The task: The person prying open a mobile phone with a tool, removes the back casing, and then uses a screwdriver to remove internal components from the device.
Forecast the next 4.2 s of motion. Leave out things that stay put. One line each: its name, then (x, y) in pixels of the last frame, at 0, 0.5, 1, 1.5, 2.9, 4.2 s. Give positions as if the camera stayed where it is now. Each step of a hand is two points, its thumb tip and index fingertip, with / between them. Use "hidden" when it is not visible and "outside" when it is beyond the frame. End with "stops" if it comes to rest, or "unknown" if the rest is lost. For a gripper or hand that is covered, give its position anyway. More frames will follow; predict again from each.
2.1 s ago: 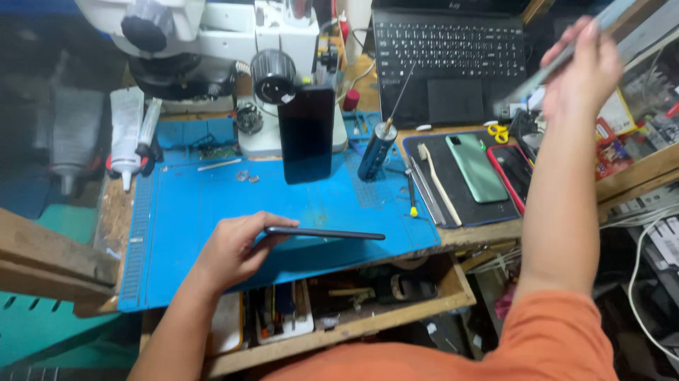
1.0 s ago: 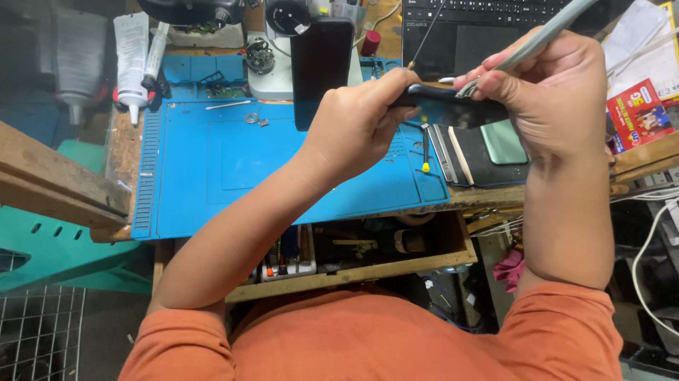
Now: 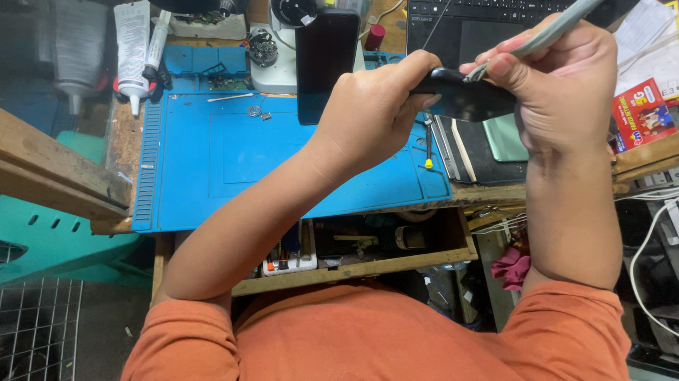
dark smartphone body: (465, 95) (460, 111) (341, 157) (313, 170) stops
dark blue phone back cover: (465, 97) (460, 113) (341, 159) (313, 172) stops
metal pry tool on gray strap: (525, 48) (563, 32) (596, 33) hidden hidden hidden
left hand: (436, 94)/(433, 75) (427, 105)/(423, 87) (306, 160)/(309, 147) (300, 173)/(301, 162) (299, 175)/(301, 160) (277, 177)/(275, 163)
right hand: (496, 62)/(508, 52) (566, 41)/(562, 40) (623, 43)/(631, 36) (319, 163)/(294, 149) (300, 152)/(293, 144) (345, 184)/(336, 150)

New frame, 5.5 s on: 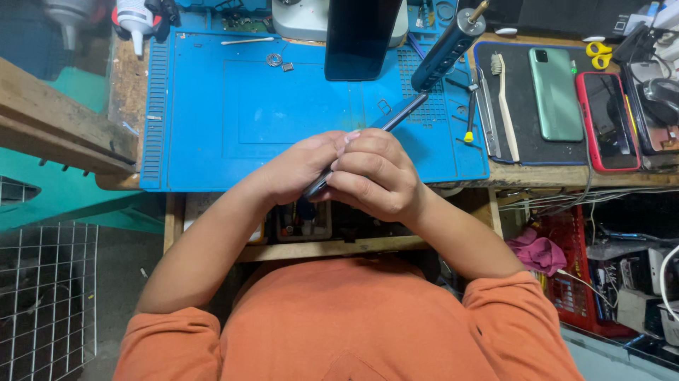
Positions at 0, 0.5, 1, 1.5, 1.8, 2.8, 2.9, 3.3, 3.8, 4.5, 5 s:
dark smartphone body: (366, 143) (366, 134) (361, 136) (381, 116) (393, 117) (326, 162) (343, 149) (359, 142) (359, 134) (346, 130) (359, 110)
dark blue phone back cover: (366, 143) (366, 134) (361, 136) (381, 116) (393, 117) (326, 162) (343, 149) (359, 142) (359, 134) (346, 130) (359, 110)
left hand: (346, 133)/(367, 143) (345, 129)/(357, 151) (342, 124)/(358, 148) (335, 136)/(355, 145) (338, 162)/(354, 167) (338, 123)/(359, 138) (343, 122)/(358, 149) (347, 138)/(360, 154) (337, 137)/(365, 146) (322, 136)/(371, 126) (331, 83)/(384, 101)
right hand: (317, 191)/(330, 177) (309, 198)/(324, 181) (303, 197)/(322, 175) (291, 215)/(317, 180) (286, 208)/(319, 174) (307, 181)/(347, 125) (323, 167)/(365, 114) (365, 161)/(401, 104) (395, 101)/(409, 71) (386, 87)/(409, 52) (354, 61)/(397, 21)

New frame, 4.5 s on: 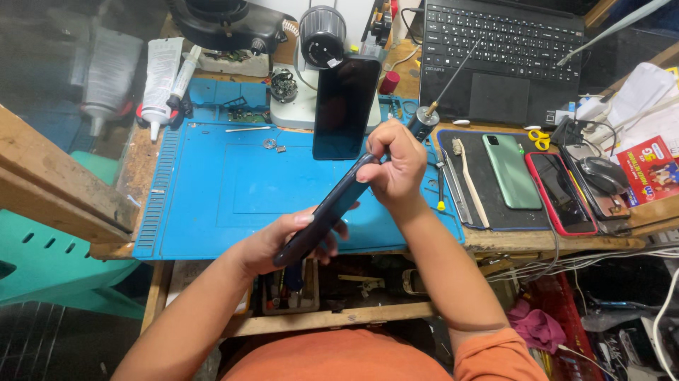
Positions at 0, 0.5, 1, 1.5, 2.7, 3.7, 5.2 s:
dark smartphone body: (329, 210) (339, 194) (336, 196) (338, 195) (328, 195) (332, 194) (307, 204)
dark blue phone back cover: (329, 210) (339, 194) (336, 196) (338, 195) (328, 195) (332, 194) (307, 204)
left hand: (309, 215)/(351, 205) (316, 173)/(361, 185) (311, 184)/(356, 193) (312, 187)/(357, 195) (302, 203)/(335, 178) (303, 219)/(336, 185) (253, 204)/(311, 163)
right hand: (358, 178)/(377, 150) (333, 159)/(364, 132) (357, 122)/(365, 134) (382, 111)/(381, 137) (349, 172)/(361, 152) (336, 224)/(348, 201) (334, 211)/(357, 193)

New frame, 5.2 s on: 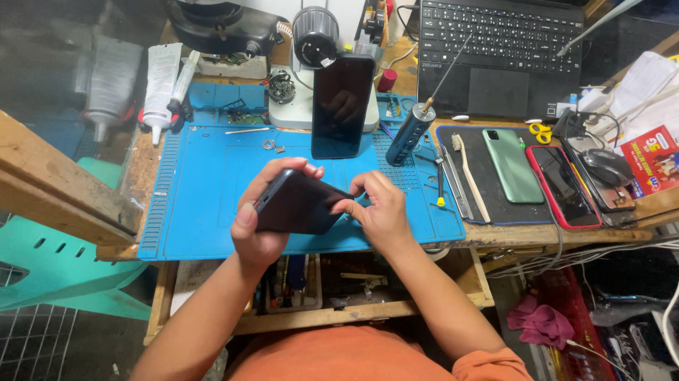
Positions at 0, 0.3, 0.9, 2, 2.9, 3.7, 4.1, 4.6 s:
dark smartphone body: (301, 202) (312, 196) (324, 192) (317, 176) (310, 182) (299, 172) (296, 180) (312, 190)
dark blue phone back cover: (301, 202) (311, 193) (327, 191) (322, 176) (312, 180) (301, 170) (298, 177) (312, 187)
left hand: (245, 203)/(303, 162) (276, 188)/(315, 141) (326, 192)/(335, 127) (313, 171)/(326, 118) (318, 162)/(288, 116) (298, 143)/(279, 119) (283, 139)/(271, 125) (304, 199)/(284, 140)
right hand: (330, 209)/(353, 191) (335, 212)/(357, 178) (315, 224)/(333, 178) (314, 172)/(331, 140) (320, 203)/(305, 155) (338, 221)/(319, 193) (343, 231)/(321, 193) (361, 235)/(349, 207)

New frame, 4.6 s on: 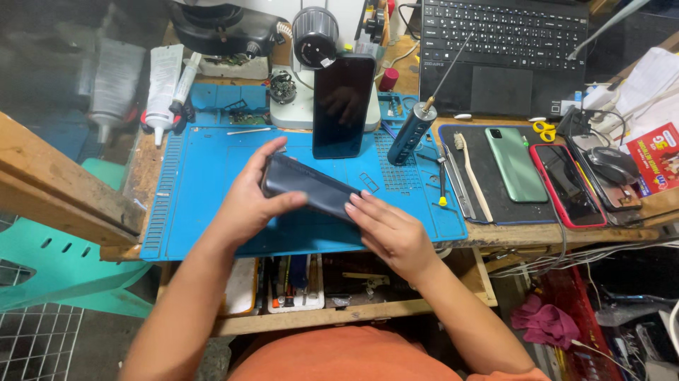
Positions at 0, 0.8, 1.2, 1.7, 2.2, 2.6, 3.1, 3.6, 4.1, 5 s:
dark smartphone body: (312, 190) (330, 228) (328, 222) stops
dark blue phone back cover: (313, 187) (334, 221) (329, 204) (322, 192) (310, 183) (280, 177) (274, 181) (281, 180) (273, 177) (273, 177)
small black SIM tray: (368, 181) (368, 181) (368, 181) (368, 181) (363, 181) (359, 181) (357, 182) (304, 178) stops
left hand: (304, 200)/(285, 140) (307, 262)/(304, 187) (305, 234)/(301, 182) (287, 203)/(292, 188) (262, 183)/(267, 177) (236, 175)/(236, 165) (239, 179)/(226, 153) (269, 204)/(263, 175) (308, 254)/(300, 196) (301, 251)/(301, 202)
right hand: (362, 235)/(350, 207) (385, 244)/(371, 222) (384, 224)/(374, 208) (375, 190)/(369, 173) (375, 187)/(375, 177) (364, 188)/(373, 183) (364, 189)/(371, 182) (311, 180)/(306, 166) (364, 248)/(372, 198) (443, 172)/(445, 164)

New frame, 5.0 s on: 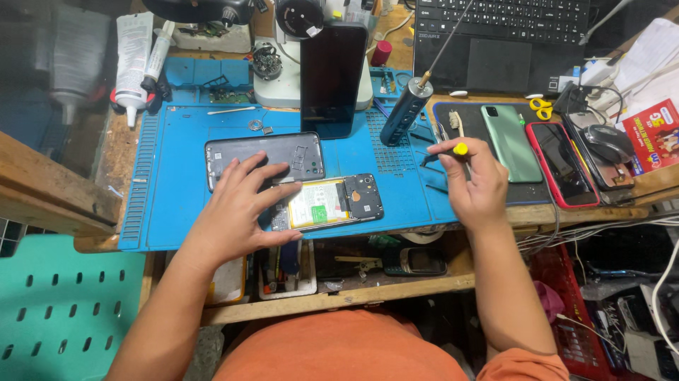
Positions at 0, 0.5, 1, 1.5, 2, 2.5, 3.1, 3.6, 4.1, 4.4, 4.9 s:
dark blue phone back cover: (265, 159) (265, 159) (265, 159) (265, 159) (265, 159) (265, 159) (265, 159) (265, 159) (280, 161) (272, 160) (255, 165)
yellow-capped black screwdriver: (446, 153) (400, 146) (357, 156) (354, 155) (353, 164) (357, 165) (357, 160) (349, 168) (356, 168) (359, 166) (364, 165)
left hand: (297, 237)/(296, 186) (293, 236)/(294, 183) (290, 239)/(293, 186) (289, 239)/(294, 185) (292, 238)/(294, 185) (295, 238)/(296, 185) (294, 239)/(296, 185) (310, 182)/(320, 169) (260, 150)/(276, 133) (249, 145)/(273, 131) (235, 147)/(264, 137)
right hand: (445, 154)/(448, 145) (387, 165)/(410, 121) (350, 165)/(367, 123) (346, 168)/(358, 127) (352, 155)/(357, 141) (353, 156)/(355, 139) (349, 177)/(356, 150) (352, 161)/(338, 140) (355, 162)/(351, 141) (355, 160)/(352, 140) (355, 162)/(357, 135)

